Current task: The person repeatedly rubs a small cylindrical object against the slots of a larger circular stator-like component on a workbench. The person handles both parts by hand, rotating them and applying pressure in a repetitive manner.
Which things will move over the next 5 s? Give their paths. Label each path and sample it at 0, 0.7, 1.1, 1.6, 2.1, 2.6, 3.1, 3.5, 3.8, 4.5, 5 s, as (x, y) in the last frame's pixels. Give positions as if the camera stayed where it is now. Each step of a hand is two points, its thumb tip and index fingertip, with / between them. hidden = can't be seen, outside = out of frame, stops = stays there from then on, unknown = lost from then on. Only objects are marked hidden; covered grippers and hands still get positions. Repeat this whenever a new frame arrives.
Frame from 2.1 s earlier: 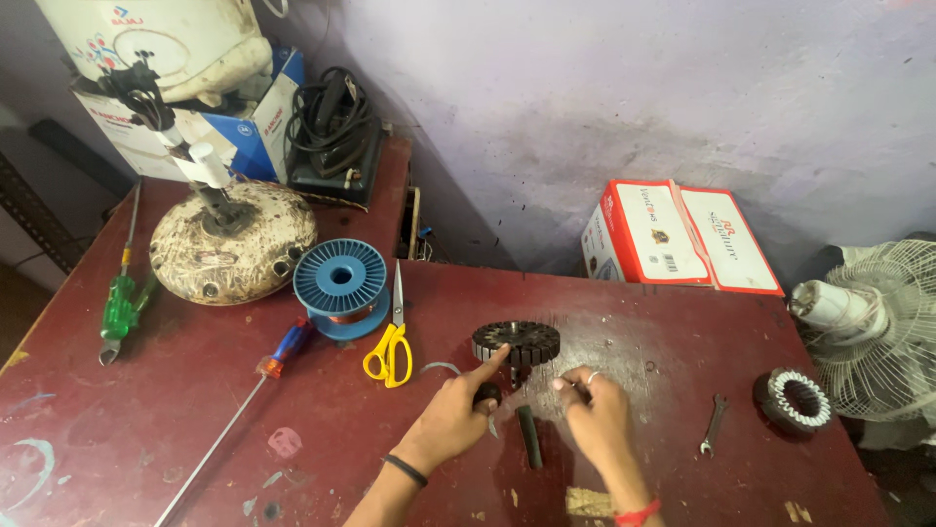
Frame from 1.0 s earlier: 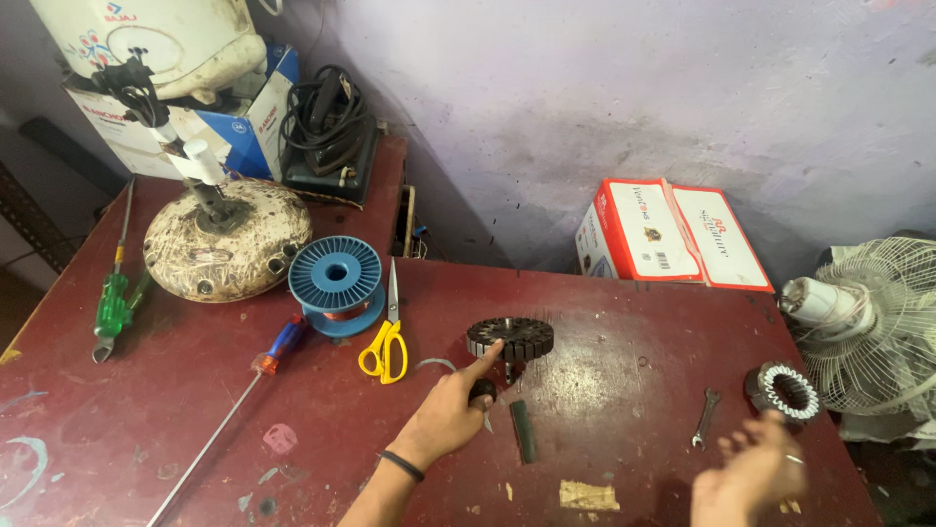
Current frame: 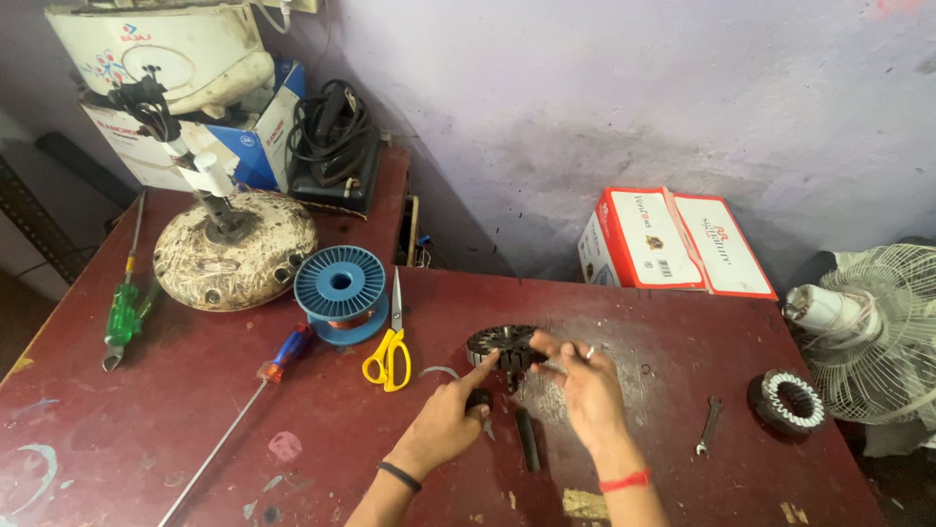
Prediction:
right hand: (563, 343)/(549, 343) (566, 356)/(558, 369) (570, 360)/(562, 370) (515, 384)/(517, 375) (496, 375)/(500, 374) (526, 412)/(529, 424) (582, 337)/(579, 356) (549, 462)/(555, 475) (620, 420)/(624, 438) (554, 386)/(569, 373) (543, 350)/(536, 351)

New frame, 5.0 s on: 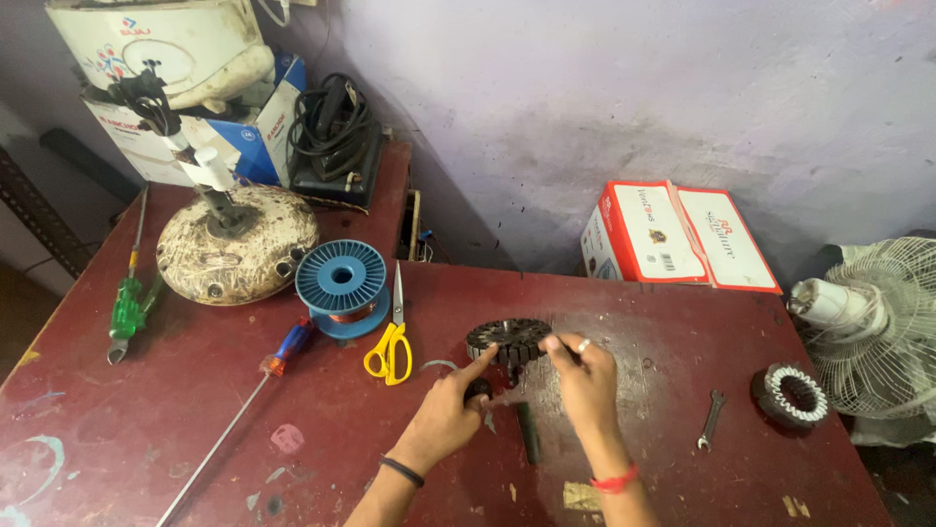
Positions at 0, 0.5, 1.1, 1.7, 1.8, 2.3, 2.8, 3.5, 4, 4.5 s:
dark ball of wound wire: (477, 391) (480, 388) (483, 387) (480, 389) (481, 389) (474, 380) (507, 369) (544, 387) (529, 369) (520, 375)
left hand: (481, 404)/(494, 341) (482, 402)/(497, 341) (485, 400)/(501, 335) (481, 404)/(497, 341) (481, 405)/(496, 340) (480, 394)/(482, 346) (513, 385)/(511, 348) (535, 416)/(538, 371) (523, 393)/(527, 350) (517, 395)/(517, 355)
right hand: (546, 343)/(538, 344) (538, 372)/(533, 385) (524, 424)/(529, 436) (606, 351)/(590, 342) (610, 369)/(599, 373) (656, 396)/(640, 399) (510, 405)/(520, 363) (520, 422)/(512, 407) (507, 430)/(504, 427) (510, 447)/(513, 443)

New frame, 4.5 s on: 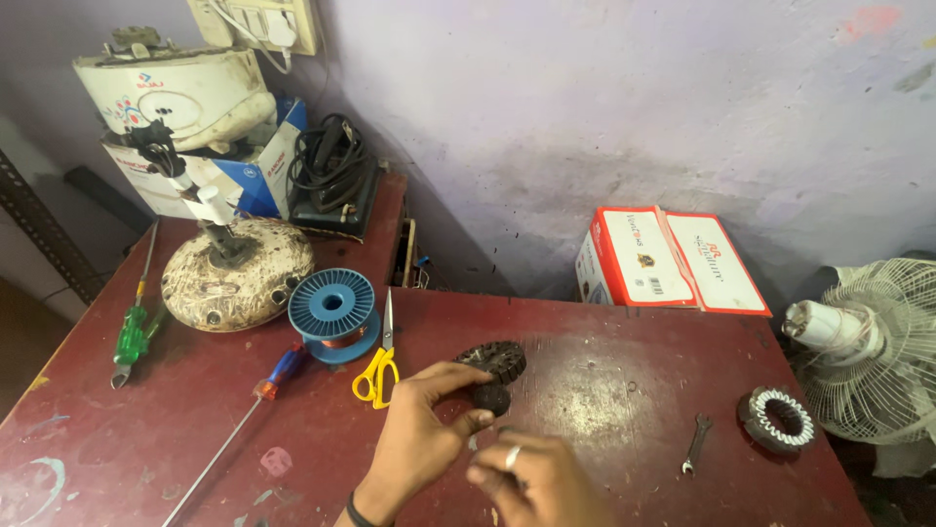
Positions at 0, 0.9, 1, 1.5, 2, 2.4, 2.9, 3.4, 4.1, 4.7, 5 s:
dark ball of wound wire: (490, 398) (486, 381) (491, 387) (479, 352) (481, 342) (511, 388) (486, 334) (474, 324) (498, 379) (482, 364) (471, 404)
left hand: (487, 418)/(487, 379) (482, 403)/(480, 371) (486, 409)/(492, 373) (476, 367)/(475, 336) (478, 361)/(474, 323) (504, 405)/(504, 364) (483, 352)/(483, 318) (473, 337)/(471, 307) (488, 392)/(500, 365) (470, 377)/(478, 347) (468, 416)/(484, 384)
right hand: (479, 470)/(482, 466) (479, 440)/(479, 436) (504, 410)/(505, 404) (481, 396)/(473, 387) (477, 393)/(471, 383) (565, 322)/(560, 320) (496, 361)/(495, 356) (482, 356)/(485, 353) (532, 348)/(526, 346) (489, 375)/(496, 376) (499, 375)/(503, 375)

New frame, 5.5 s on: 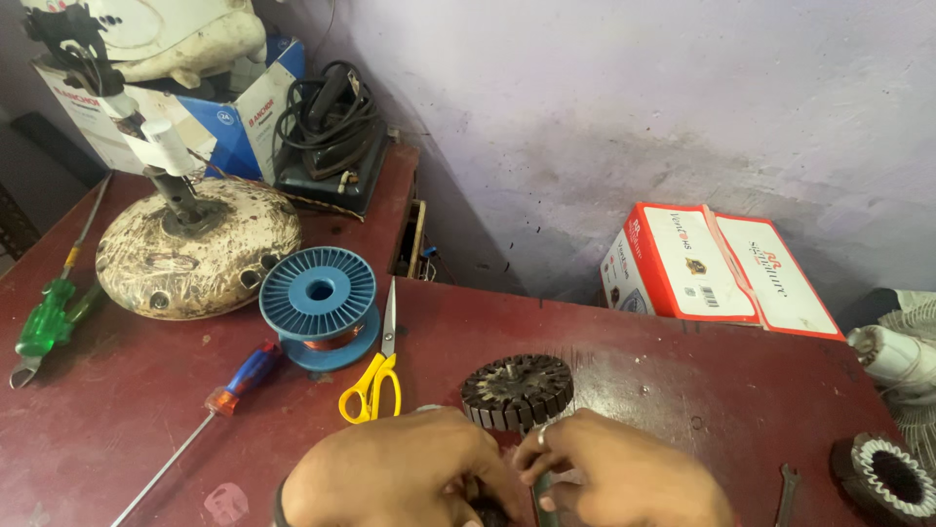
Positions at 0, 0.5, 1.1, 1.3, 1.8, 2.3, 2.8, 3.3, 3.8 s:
dark ball of wound wire: (488, 514) (492, 510) (508, 435) (513, 411) (526, 352) (531, 346) (517, 333) (449, 279) (410, 265)
left hand: outside/(518, 519) outside/(516, 519) outside outside (509, 375)/(527, 323) (521, 363)/(532, 311) (513, 341)/(522, 301) (440, 292)/(427, 244) (396, 287)/(378, 233)
right hand: (556, 501)/(522, 466) (533, 464)/(497, 418) (550, 433)/(530, 409) (559, 402)/(538, 362) (551, 380)/(548, 369) (566, 388)/(561, 379) (553, 436)/(545, 428) (545, 377)/(538, 368) (542, 390)/(531, 371)

